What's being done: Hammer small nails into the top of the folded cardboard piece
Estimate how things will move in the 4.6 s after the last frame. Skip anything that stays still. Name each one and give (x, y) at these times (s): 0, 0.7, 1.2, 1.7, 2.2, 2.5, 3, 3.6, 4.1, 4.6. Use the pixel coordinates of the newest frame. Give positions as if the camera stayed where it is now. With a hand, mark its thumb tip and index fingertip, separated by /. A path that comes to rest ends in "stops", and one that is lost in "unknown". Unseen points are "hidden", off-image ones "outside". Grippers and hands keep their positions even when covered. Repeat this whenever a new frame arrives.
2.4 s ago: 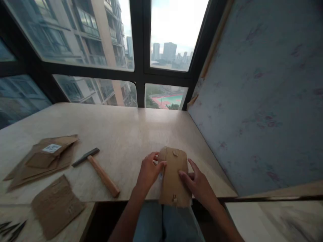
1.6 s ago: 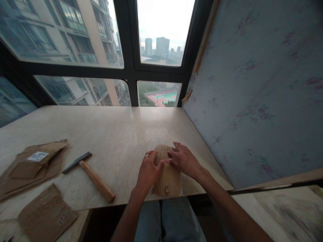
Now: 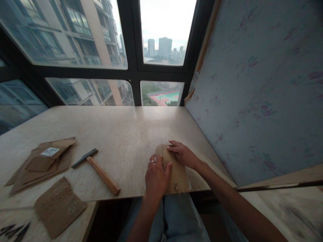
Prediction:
wooden-handled hammer: (98, 169) (98, 169) (98, 169) (98, 169) (96, 172) (98, 169) (101, 173) (88, 207) (155, 190) (196, 165)
creased flat cardboard scrap: (60, 206) (60, 206) (60, 206) (60, 206) (60, 206) (53, 208) outside hidden hidden hidden
small dark nail: hidden hidden hidden hidden hidden hidden hidden outside (111, 169) (164, 144)
left hand: (168, 162)/(163, 157) (165, 163)/(156, 154) (118, 190)/(114, 182) outside/(11, 239) outside (65, 217)/(77, 206) outside outside (111, 174)/(112, 169) (165, 143)/(167, 142)
right hand: (174, 151)/(166, 150) (171, 153)/(167, 145) (171, 154)/(168, 147) (153, 180)/(144, 166) (99, 184)/(98, 178) (102, 176)/(99, 173) (98, 182)/(97, 176) (61, 214)/(73, 213) (143, 196)/(139, 190) (187, 161)/(185, 161)

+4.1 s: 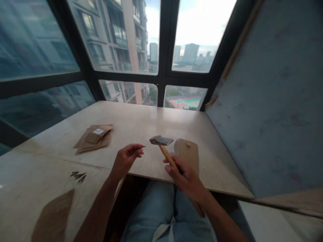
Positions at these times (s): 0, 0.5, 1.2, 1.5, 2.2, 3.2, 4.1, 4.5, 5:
wooden-handled hammer: (174, 167) (211, 161) (205, 163) (202, 164) (204, 170) (208, 168) (207, 165) (206, 166) (207, 168)
small dark nail: (143, 147) (183, 139) (183, 139) hidden hidden (189, 143) (190, 141) (187, 141) (190, 143)
left hand: (143, 150)/(143, 148) (184, 138)/(186, 139) (184, 138)/(186, 136) (189, 138)/(190, 136) (193, 142)/(193, 139) (190, 143)/(191, 142) (189, 141)/(190, 140) (187, 142)/(188, 140) (190, 144)/(191, 142)
right hand: (167, 166)/(163, 164) (203, 155)/(200, 156) (199, 159)/(198, 164) (197, 163)/(197, 166) (198, 168)/(196, 172) (197, 168)/(201, 169) (197, 166)/(199, 165) (195, 166)/(199, 165) (197, 168)/(200, 168)

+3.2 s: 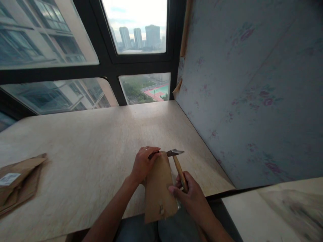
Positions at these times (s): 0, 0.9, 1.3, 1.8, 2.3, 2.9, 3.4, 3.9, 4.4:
small dark nail: (158, 152) (157, 150) (155, 152) (158, 153) (162, 153) (165, 152) (162, 154) (164, 155) (164, 153)
left hand: (159, 152)/(160, 150) (156, 151)/(158, 148) (154, 153)/(155, 150) (158, 154)/(159, 151) (161, 154)/(163, 153) stops

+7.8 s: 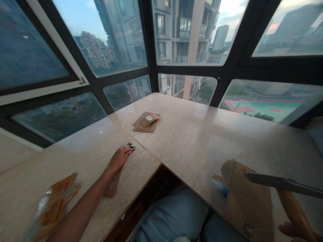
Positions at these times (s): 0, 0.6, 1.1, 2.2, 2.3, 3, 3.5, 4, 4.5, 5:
wooden-handled hammer: hidden hidden outside outside outside outside outside outside (316, 233) outside
small dark nail: hidden (134, 147) (218, 157) hidden hidden (262, 176) stops
left hand: (131, 152)/(132, 151) (134, 148)/(132, 147) (218, 152)/(216, 154) (258, 175)/(267, 179) (258, 175)/(268, 180) (257, 175)/(267, 175) (256, 176)/(267, 174) (255, 176)/(264, 172) (256, 177)/(266, 171) (256, 177)/(265, 165)

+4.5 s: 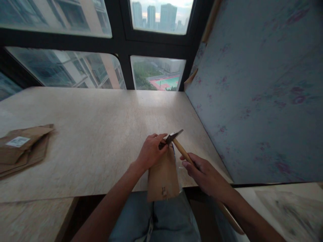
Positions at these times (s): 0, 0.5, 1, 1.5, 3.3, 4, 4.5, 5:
wooden-handled hammer: (193, 165) (197, 165) (190, 172) (189, 172) hidden hidden (197, 179) (203, 181)
small dark nail: hidden hidden hidden hidden outside (19, 201) (102, 157) (148, 143)
left hand: (166, 145)/(169, 136) (166, 144)/(167, 132) (168, 144)/(167, 133) (167, 144)/(167, 133) outside (6, 204)/(9, 196) (92, 150)/(98, 152) (150, 131)/(150, 141)
right hand: (185, 161)/(181, 164) (189, 160)/(183, 160) (174, 170)/(180, 164) (175, 168)/(179, 163) unknown

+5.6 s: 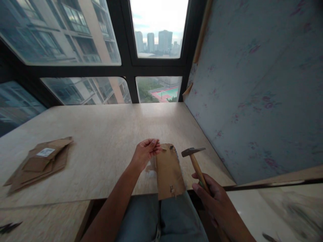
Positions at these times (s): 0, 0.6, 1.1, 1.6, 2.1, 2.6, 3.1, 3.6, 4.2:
wooden-handled hammer: (203, 182) (202, 182) (201, 181) (200, 178) (199, 177) (197, 163) (191, 163) (195, 159) (193, 174)
small dark nail: (158, 143) (160, 145) (168, 145) stops
left hand: (158, 139)/(158, 142) (162, 145)/(161, 140) (168, 146)/(168, 139) (165, 147)/(167, 140) (166, 147)/(167, 141) (166, 149)/(167, 141) (167, 149)/(167, 137) (166, 149)/(167, 138) (169, 149)/(169, 137)
right hand: (193, 181)/(192, 177) (193, 183)/(191, 179) (193, 180)/(191, 177) (191, 178)/(190, 175) (190, 177)/(188, 175) (190, 160)/(184, 158) (184, 160)/(179, 162) (188, 157)/(184, 158) (183, 170)/(183, 169)

